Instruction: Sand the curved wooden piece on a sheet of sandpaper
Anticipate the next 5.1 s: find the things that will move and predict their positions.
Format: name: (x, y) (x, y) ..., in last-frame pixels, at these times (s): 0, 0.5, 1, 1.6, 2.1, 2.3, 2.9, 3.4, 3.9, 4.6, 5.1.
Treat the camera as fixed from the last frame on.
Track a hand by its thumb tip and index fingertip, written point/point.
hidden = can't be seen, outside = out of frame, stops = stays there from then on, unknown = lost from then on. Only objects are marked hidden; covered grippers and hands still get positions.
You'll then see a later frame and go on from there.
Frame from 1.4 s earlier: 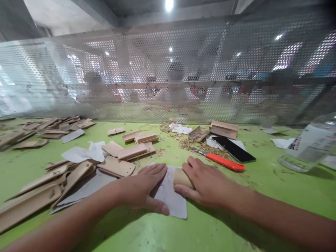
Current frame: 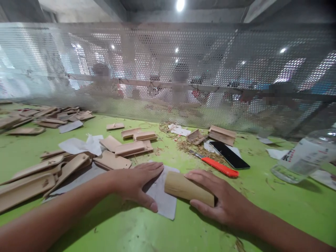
curved wooden piece: (189, 190) (192, 208) (190, 207) (192, 184) (191, 181) (190, 187) (188, 193) (185, 191) (178, 187) (180, 187) (180, 192)
left hand: (159, 216)/(162, 167) (160, 216)/(162, 168) (161, 219)/(162, 168) (162, 219)/(162, 167) (160, 218)/(162, 167) (158, 226)/(163, 170) (163, 227)/(165, 168) (167, 223)/(169, 167) (166, 224)/(168, 167) (165, 225)/(166, 169) (163, 231)/(164, 168)
right hand: (192, 201)/(184, 178) (197, 214)/(182, 185) (194, 216)/(181, 185) (193, 205)/(184, 180) (193, 204)/(183, 178) (194, 200)/(184, 174) (193, 209)/(181, 177) (195, 210)/(179, 175) (188, 204)/(182, 184) (188, 200)/(175, 177) (188, 209)/(179, 187)

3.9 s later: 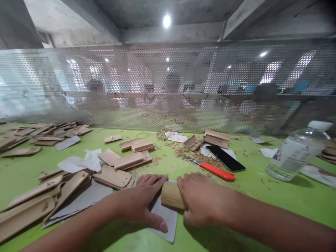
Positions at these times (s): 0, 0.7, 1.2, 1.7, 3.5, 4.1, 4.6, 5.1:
curved wooden piece: (180, 197) (181, 196) (181, 202) (180, 199) hidden (188, 179) (200, 189) (199, 192)
pale gray sandpaper sheet: (161, 209) (159, 208) (159, 206) (159, 203) (155, 216) (155, 216) (155, 216) (157, 213)
left hand: (170, 237)/(168, 177) (169, 239)/(166, 179) (167, 246)/(164, 178) (167, 242)/(165, 177) (179, 198)/(171, 195) (165, 169)/(159, 187) (182, 202)/(178, 205) (172, 215)/(160, 199)
right hand: (190, 214)/(183, 193) (190, 209)/(176, 187) (190, 219)/(181, 197) (187, 219)/(172, 188) unknown

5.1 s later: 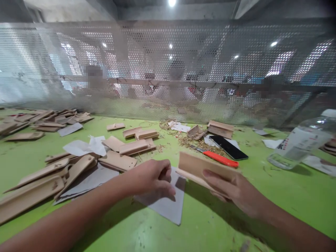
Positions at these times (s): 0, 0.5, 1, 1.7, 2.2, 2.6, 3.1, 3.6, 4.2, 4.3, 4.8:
curved wooden piece: (206, 174) (198, 191) (195, 191) (193, 194) (204, 179) (201, 175) (194, 186) (194, 192) (196, 181) (200, 179) (205, 169)
pale gray sandpaper sheet: (163, 193) (164, 191) (163, 191) (162, 190) (162, 194) (163, 194) (162, 194) (162, 191) (164, 192) (165, 190) (162, 182)
left hand: (178, 195)/(166, 181) (172, 207)/(168, 186) (174, 210)/(169, 186) (174, 209)/(170, 183) (175, 190)/(162, 182) (173, 192)/(170, 181) (173, 206)/(162, 187) (169, 204)/(168, 188) (175, 211)/(179, 174) (175, 212)/(177, 169) (165, 175)/(157, 163)
right hand: (198, 178)/(206, 189) (197, 198)/(180, 180) (198, 196)/(180, 177) (198, 193)/(181, 174) (197, 183)/(189, 182) (196, 179)/(215, 198) (193, 190)/(181, 172) (201, 205)/(179, 178) (201, 188)/(184, 167) (201, 184)/(186, 165) (202, 172)/(193, 160)

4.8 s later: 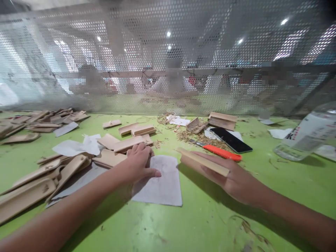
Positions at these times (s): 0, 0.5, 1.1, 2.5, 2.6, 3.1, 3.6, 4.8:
curved wooden piece: (203, 165) (212, 150) (212, 152) (213, 150) (214, 149) (207, 165) (198, 203) (202, 186)
pale gray sandpaper sheet: (159, 180) (159, 147) (159, 148) (163, 165) (161, 169) (162, 185) (161, 185) (159, 190)
left hand: (161, 173)/(153, 160) (154, 146)/(155, 142) (155, 149)/(159, 148) (160, 149)/(156, 155) (162, 157)/(159, 146) (171, 204)/(173, 164) (172, 211)/(171, 164) (163, 225)/(172, 166)
right hand: (200, 169)/(191, 156) (208, 153)/(200, 142) (208, 154)/(198, 145) (209, 149)/(207, 152) (212, 147)/(208, 148) (201, 164)/(206, 173) (204, 206)/(180, 183) (207, 180)/(188, 176)

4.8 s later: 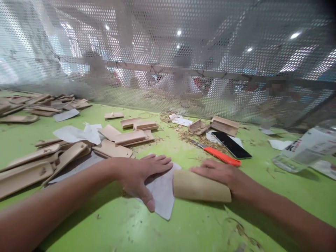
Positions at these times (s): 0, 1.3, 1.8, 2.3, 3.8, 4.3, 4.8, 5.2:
curved wooden piece: (201, 187) (201, 188) (208, 163) (211, 162) (199, 204) (197, 222) (194, 223) (198, 207)
left hand: (160, 220)/(172, 164) (159, 214)/(174, 170) (159, 213)/(173, 170) (164, 210)/(174, 167) (168, 206)/(171, 161) (166, 205)/(171, 161) stops
right hand: (207, 182)/(188, 175) (205, 184)/(186, 182) (204, 168)/(211, 192) (205, 167)/(216, 193) (206, 209)/(185, 177) (206, 217)/(185, 181) (207, 219)/(186, 184) (208, 214)/(186, 185)

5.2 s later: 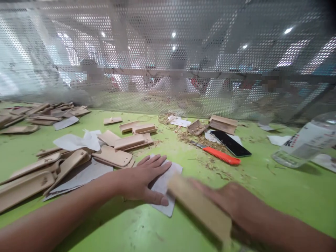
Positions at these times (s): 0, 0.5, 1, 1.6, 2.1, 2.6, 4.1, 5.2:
curved wooden piece: (200, 209) (198, 196) (205, 199) (203, 212) (200, 231) (221, 163) (198, 202) (217, 164)
pale gray sandpaper sheet: (160, 183) (158, 184) (160, 187) (160, 187) (160, 186) (161, 186) (161, 184) (168, 184)
left hand: (167, 207)/(170, 163) (168, 211)/(170, 164) (167, 218)/(174, 169) (174, 220)/(175, 169) (172, 220)/(175, 169) (179, 212)/(175, 166) (169, 216)/(173, 165) (177, 197)/(177, 170)
right hand: (209, 216)/(187, 187) (210, 203)/(188, 178) (216, 214)/(191, 181) (210, 222)/(187, 190) (210, 224)/(187, 196) (221, 167)/(250, 197) (208, 204)/(185, 184) (220, 166)/(243, 191)

